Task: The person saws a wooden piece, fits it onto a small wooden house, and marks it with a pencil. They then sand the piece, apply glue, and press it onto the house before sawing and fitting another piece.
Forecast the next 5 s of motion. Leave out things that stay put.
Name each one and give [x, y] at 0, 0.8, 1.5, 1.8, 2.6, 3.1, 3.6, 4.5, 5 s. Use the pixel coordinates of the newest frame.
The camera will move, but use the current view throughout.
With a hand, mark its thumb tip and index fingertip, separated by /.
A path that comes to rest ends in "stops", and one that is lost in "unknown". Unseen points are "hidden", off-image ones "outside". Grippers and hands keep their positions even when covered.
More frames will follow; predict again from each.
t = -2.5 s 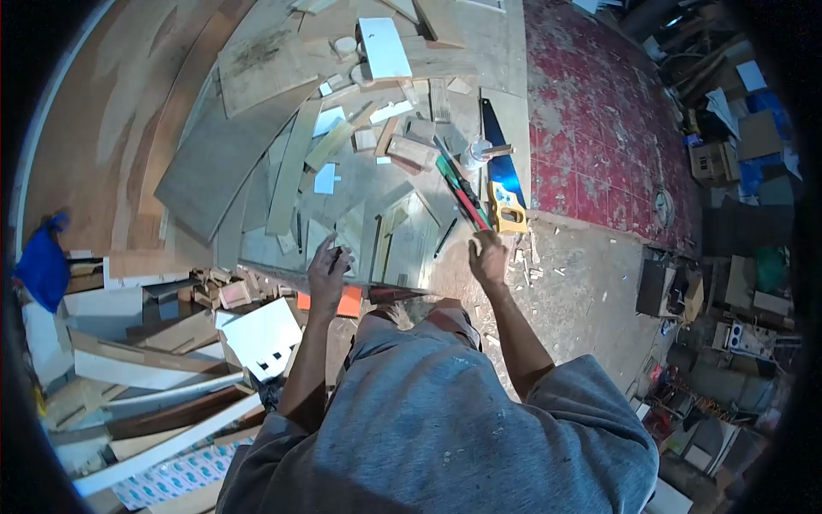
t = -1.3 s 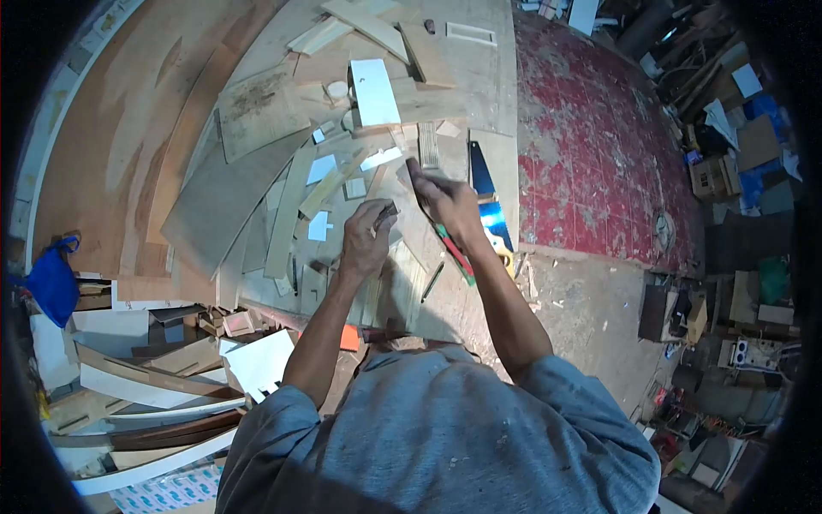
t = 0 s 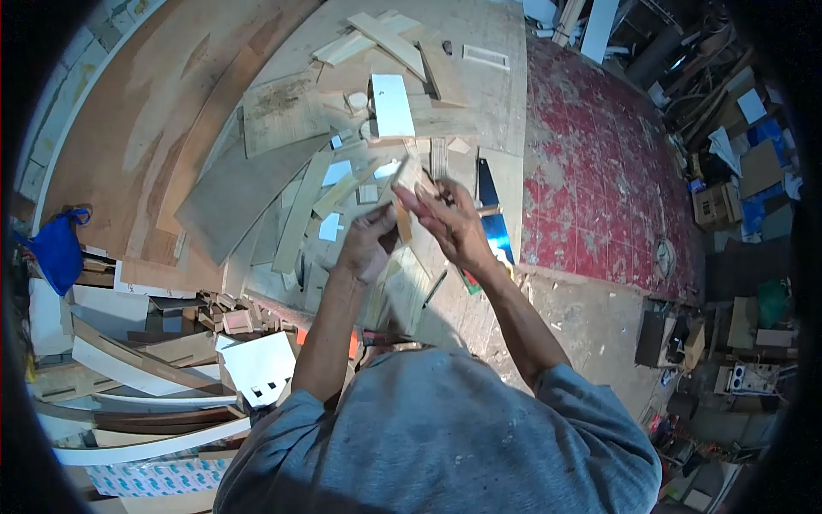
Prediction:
sanding block with reddish sandpaper: [416, 189] [393, 184] [410, 204] [413, 216] [418, 222] [454, 278] [469, 308] [443, 281] [421, 243]
small wooden strip: [390, 212] [386, 213] [385, 211] [395, 218] [338, 260] [372, 228] stops
left hand: [394, 216]/[404, 206] [385, 211]/[397, 202] [397, 225]/[399, 209] [399, 231]/[403, 216] [326, 252]/[325, 253] [367, 228]/[366, 233] [373, 247]/[372, 248] [382, 254]/[384, 255] [376, 242]/[384, 229]
right hand: [423, 229]/[417, 198] [407, 223]/[394, 197] [426, 225]/[416, 200] [416, 229]/[416, 210] [422, 231]/[428, 214] [453, 289]/[466, 274] [466, 316]/[479, 305] [445, 290]/[448, 276] [432, 252]/[426, 236]

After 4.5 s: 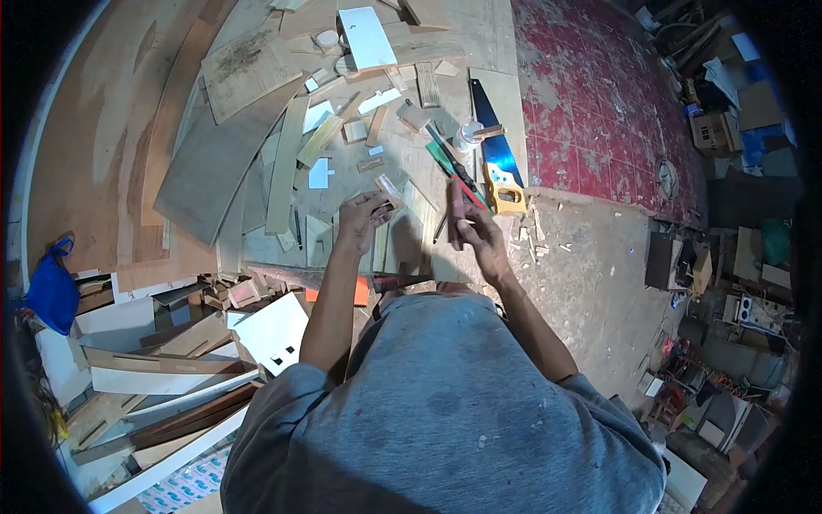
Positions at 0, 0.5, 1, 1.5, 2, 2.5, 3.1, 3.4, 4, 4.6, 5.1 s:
sanding block with reddish sandpaper: [456, 213] [429, 174] [429, 147] [406, 136] [393, 135] [396, 152] [420, 157] [423, 156] [474, 239] [407, 139] [404, 140]
small wooden strip: [388, 191] [385, 177] [392, 153] [376, 146] [375, 157] [382, 173] [384, 170] [372, 165] [350, 199] [339, 172] [339, 175]
left hand: [382, 193]/[385, 194] [376, 180]/[382, 164] [394, 163]/[390, 146] [379, 153]/[376, 139] [361, 152]/[364, 149] [366, 166]/[374, 160] [366, 168]/[371, 164] [351, 169]/[355, 166] [344, 199]/[347, 194] [335, 173]/[335, 176] [360, 248]/[357, 242]
right hand: [460, 223]/[459, 207] [443, 183]/[432, 165] [444, 153]/[434, 132] [415, 134]/[405, 118] [408, 174]/[406, 145] [418, 176]/[399, 162] [444, 186]/[424, 177] [444, 180]/[430, 162] [489, 244]/[481, 230] [418, 135]/[426, 132] [450, 256]/[450, 251]

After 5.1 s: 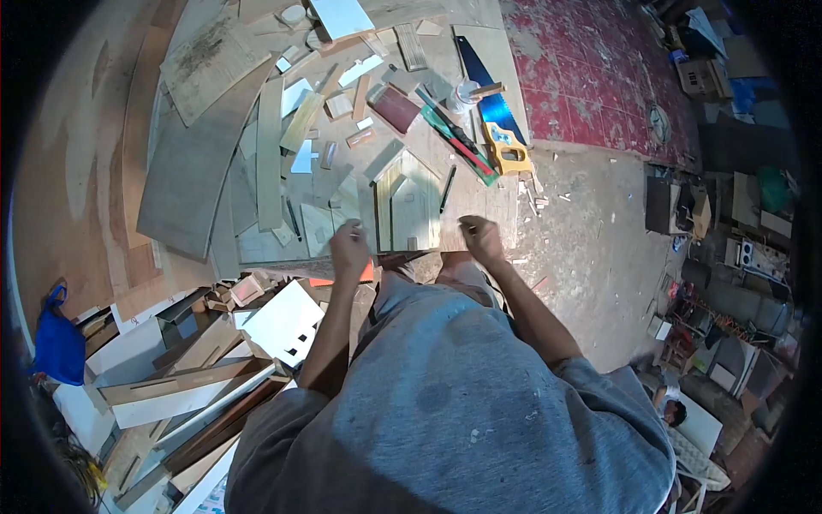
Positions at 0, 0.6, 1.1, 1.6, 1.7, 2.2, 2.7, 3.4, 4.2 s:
left hand: [364, 230]/[359, 224] [397, 255]/[399, 231] [396, 256]/[398, 234] [390, 268]/[384, 256] [380, 241]/[373, 229] [394, 179]/[390, 161] [390, 172]/[391, 161] [397, 171]/[393, 156] [368, 207]/[374, 193]
right hand: [461, 226]/[459, 220] [433, 253]/[426, 237] [435, 257]/[425, 239] [450, 252]/[451, 240] [452, 230]/[454, 217] [429, 174]/[424, 166] [428, 169]/[427, 169] [417, 176]/[418, 170] [442, 185]/[418, 162]

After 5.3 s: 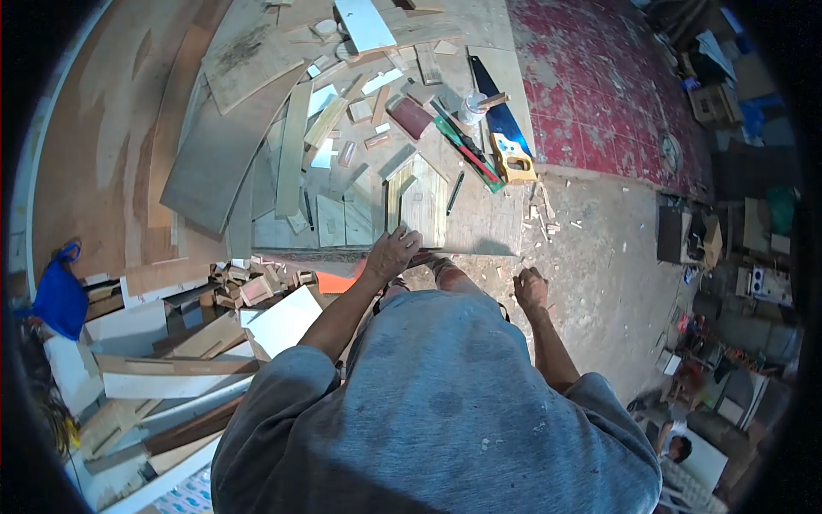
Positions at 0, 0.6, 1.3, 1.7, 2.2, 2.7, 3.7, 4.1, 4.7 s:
left hand: [412, 250]/[416, 241] [412, 252]/[412, 247] [400, 220]/[386, 208] [421, 224]/[383, 218] [428, 215]/[381, 214] stops
right hand: [514, 279]/[520, 280] [488, 343]/[492, 342] [494, 149]/[499, 134] [464, 116]/[470, 105] [461, 114]/[462, 119] [462, 122]/[465, 120] [472, 114]/[471, 109] [437, 190]/[424, 179] [434, 190]/[424, 180]

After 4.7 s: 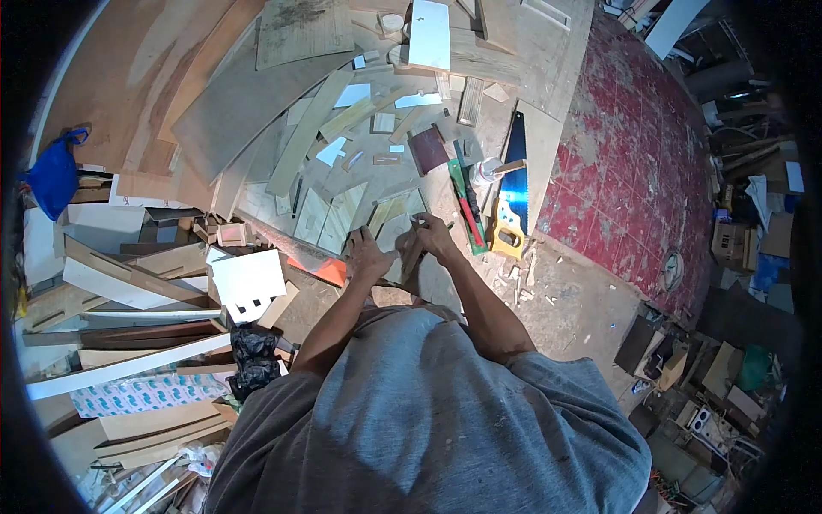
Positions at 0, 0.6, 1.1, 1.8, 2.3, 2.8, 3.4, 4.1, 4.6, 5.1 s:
left hand: [397, 255]/[362, 227] [395, 254]/[361, 226] [385, 257]/[359, 228] [382, 256]/[358, 227] [390, 256]/[360, 229] [386, 256]/[361, 228] [384, 243]/[353, 221] [374, 254]/[379, 244] [473, 186]/[473, 141] [491, 177]/[492, 151]
right hand: [417, 231]/[413, 216] [424, 244]/[417, 226] [405, 234]/[398, 212] [389, 231]/[386, 216] [424, 224]/[404, 207] [422, 228]/[406, 207] [434, 244]/[432, 217] [473, 226]/[496, 204] [475, 198]/[487, 169] [489, 213]/[494, 186]

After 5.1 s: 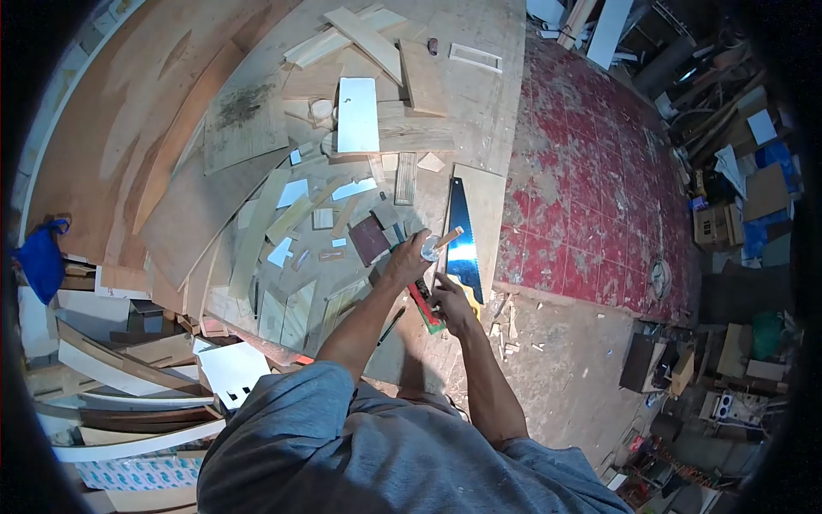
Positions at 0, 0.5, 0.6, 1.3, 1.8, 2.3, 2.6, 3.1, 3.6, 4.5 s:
left hand: [431, 257]/[427, 231] [436, 259]/[426, 227] [434, 260]/[425, 229] [429, 260]/[417, 233] [290, 321]/[288, 320] [329, 375]/[331, 369] [333, 375]/[339, 370] [331, 370]/[340, 364] [335, 372]/[340, 365] [323, 362]/[323, 358]
right hand: [431, 296]/[435, 266] [438, 296]/[446, 264] [440, 293]/[440, 252] [451, 310]/[447, 280] [450, 381]/[466, 367] [424, 411]/[443, 404] [415, 439]/[434, 434] [413, 444]/[430, 439] [405, 445]/[421, 439] [415, 439]/[426, 433]

